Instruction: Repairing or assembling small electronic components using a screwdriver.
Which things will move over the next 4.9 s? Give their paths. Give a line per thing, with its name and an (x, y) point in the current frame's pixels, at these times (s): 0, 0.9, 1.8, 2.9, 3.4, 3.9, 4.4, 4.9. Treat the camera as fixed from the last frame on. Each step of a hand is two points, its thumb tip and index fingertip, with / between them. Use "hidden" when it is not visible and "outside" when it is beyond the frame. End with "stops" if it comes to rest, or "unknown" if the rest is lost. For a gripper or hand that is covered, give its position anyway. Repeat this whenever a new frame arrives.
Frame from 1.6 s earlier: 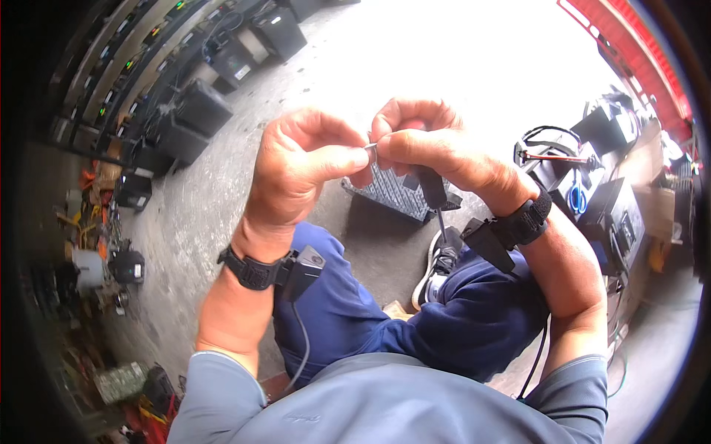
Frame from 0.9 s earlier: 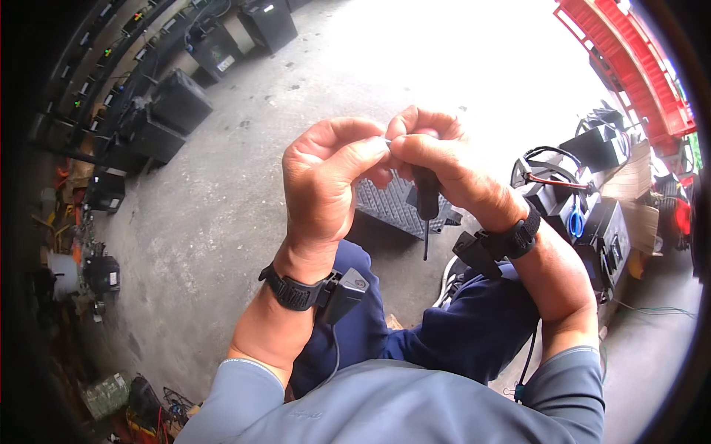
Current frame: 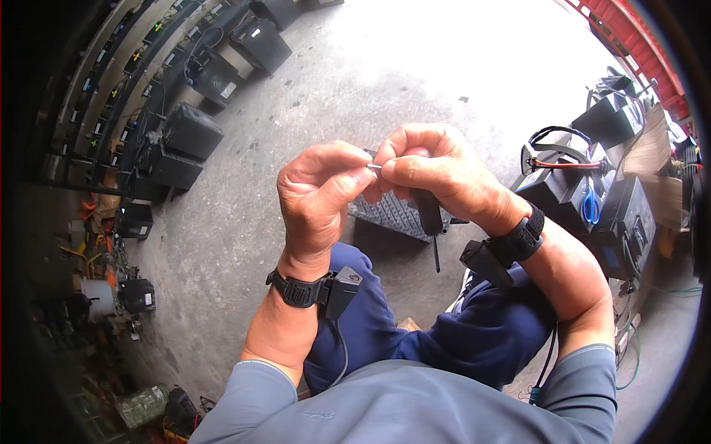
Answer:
small silver screw: (374, 166) (379, 172) (380, 173) (383, 175) (385, 177) (385, 176) hidden hidden
left hand: (363, 172)/(366, 160) (365, 179)/(371, 171) (367, 181)/(371, 172) (370, 183)/(377, 177) stops

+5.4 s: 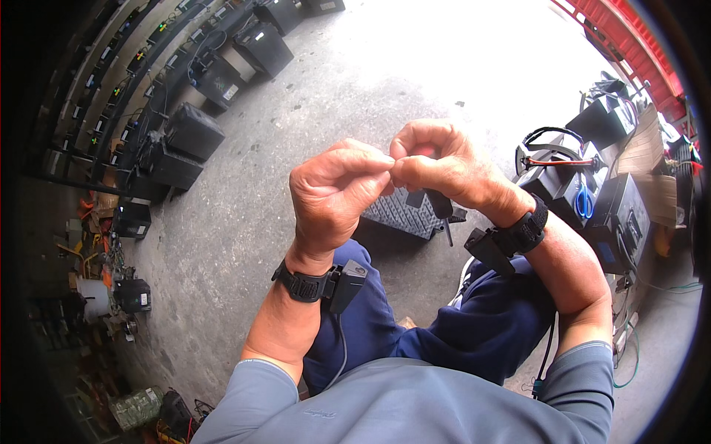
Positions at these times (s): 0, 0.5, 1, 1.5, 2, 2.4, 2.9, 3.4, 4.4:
black and red screwdriver: (442, 205) (442, 205) (443, 205) (444, 202) (455, 154) (454, 96) (406, 117) (392, 98) (384, 80)
small silver screw: hidden (386, 164) (389, 166) (382, 152) (376, 141) (376, 142) (353, 141) (331, 140) (300, 115)
left hand: (382, 173)/(389, 168) (379, 171)/(383, 160) (381, 173)/(384, 166) (382, 171)/(386, 162) (368, 148)/(369, 139) (369, 149)/(372, 134) (374, 136)/(374, 132) (318, 122)/(316, 118) (271, 119)/(312, 103)
right hand: (396, 172)/(396, 167) (398, 168)/(394, 168) (399, 169)/(395, 168) (399, 164)/(395, 167) (436, 90)/(419, 76) outside (466, 15)/(425, 12) (426, 66)/(427, 55) (425, 68)/(427, 39)

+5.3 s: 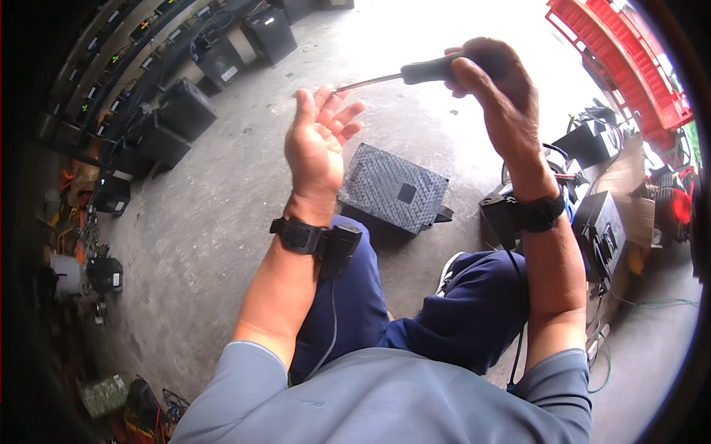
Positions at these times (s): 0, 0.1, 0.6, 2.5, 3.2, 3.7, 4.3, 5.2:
black and red screwdriver: (420, 72) (412, 71) (410, 70) (487, 165) (470, 167) (458, 167) stops
small silver screw: (337, 91) (330, 89) (332, 77) (448, 175) (445, 176) hidden hidden hidden
left hand: (296, 92)/(327, 88) (293, 92)/(322, 88) (303, 85)/(318, 78) (340, 92)/(351, 92) (354, 94)/(361, 92) (356, 96)/(367, 89) (355, 97)/(360, 91) (453, 143)/(448, 129)
right hand: (460, 66)/(463, 45) (454, 66)/(457, 45) (439, 68)/(449, 58) (497, 165)/(497, 156) (473, 167)/(476, 159) (464, 165)/(459, 158) (456, 165)/(461, 159) (461, 169)/(454, 147)

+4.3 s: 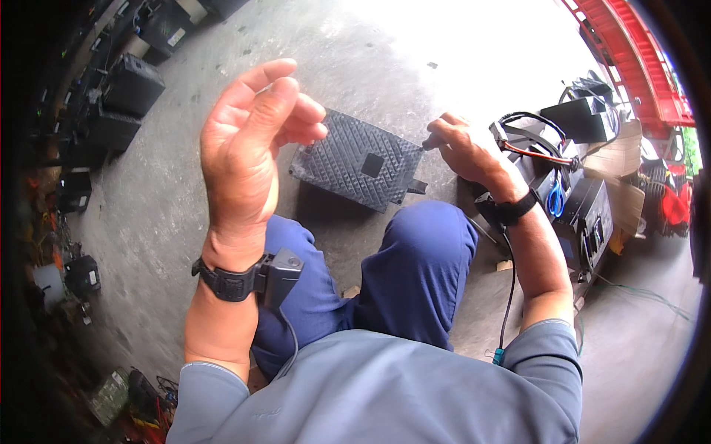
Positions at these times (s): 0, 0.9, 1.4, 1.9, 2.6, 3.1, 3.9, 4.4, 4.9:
left hand: (281, 83)/(297, 66) (432, 139)/(425, 115) (420, 122)/(415, 97) (420, 122)/(414, 95) (421, 122)/(416, 96) (419, 121)/(414, 96) (422, 124)/(418, 97) stops
right hand: (432, 141)/(439, 134) (438, 144)/(431, 118) (435, 141)/(439, 121) (433, 136)/(439, 121) (436, 141)/(430, 114) (438, 136)/(432, 118) (432, 139)/(432, 119) (439, 143)/(436, 132) (437, 146)/(440, 138)

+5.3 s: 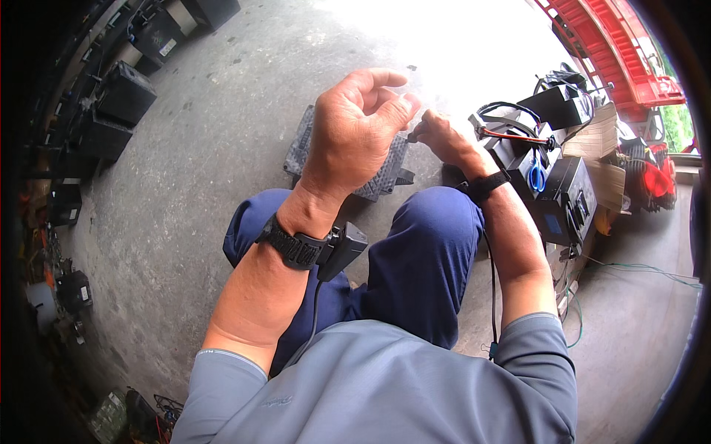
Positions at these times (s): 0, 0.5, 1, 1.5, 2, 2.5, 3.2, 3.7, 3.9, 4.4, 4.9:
black and red screwdriver: (416, 134) (409, 133) (478, 118) (598, 257) (592, 249) (598, 250) (520, 127) (496, 114) (496, 114) (504, 123) (514, 134)
small dark screw: hidden hidden hidden hidden hidden hidden (433, 92) (392, 85) (395, 86) (404, 104) (415, 116)
left hand: (413, 99)/(407, 82) (394, 96)/(389, 79) (381, 95)/(377, 77) (394, 102)/(390, 85) (393, 103)/(388, 87) (397, 105)/(394, 89) (413, 121)/(404, 85) (393, 94)/(403, 83) (394, 93)/(404, 83) (401, 110)/(410, 104) (404, 122)/(417, 114)
right hand: (418, 135)/(426, 129) (407, 135)/(414, 125) (497, 122)/(498, 116) (608, 270)/(604, 269) (602, 261)/(599, 260) (606, 263)/(602, 261) (568, 148)/(555, 133) (548, 128)/(529, 111) (548, 130)/(528, 114) (560, 144)/(549, 118) (568, 136)/(551, 131)

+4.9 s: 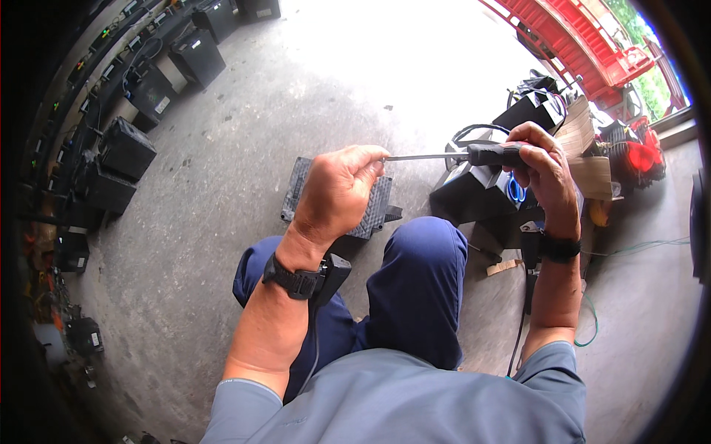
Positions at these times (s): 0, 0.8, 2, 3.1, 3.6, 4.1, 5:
black and red screwdriver: (474, 155) (470, 153) (322, 131) (293, 142) stops
small dark screw: (383, 159) (381, 159) (298, 158) hidden hidden hidden hidden
left hand: (374, 165)/(385, 156) (377, 165)/(387, 156) (441, 201)/(434, 168) (426, 192)/(424, 162) (424, 188)/(419, 160) stops
right hand: (523, 144)/(510, 143) (519, 152)/(509, 136) (331, 127)/(325, 117) (304, 135)/(292, 115) (288, 137)/(288, 117) (296, 133)/(293, 118) (296, 134)/(293, 118)

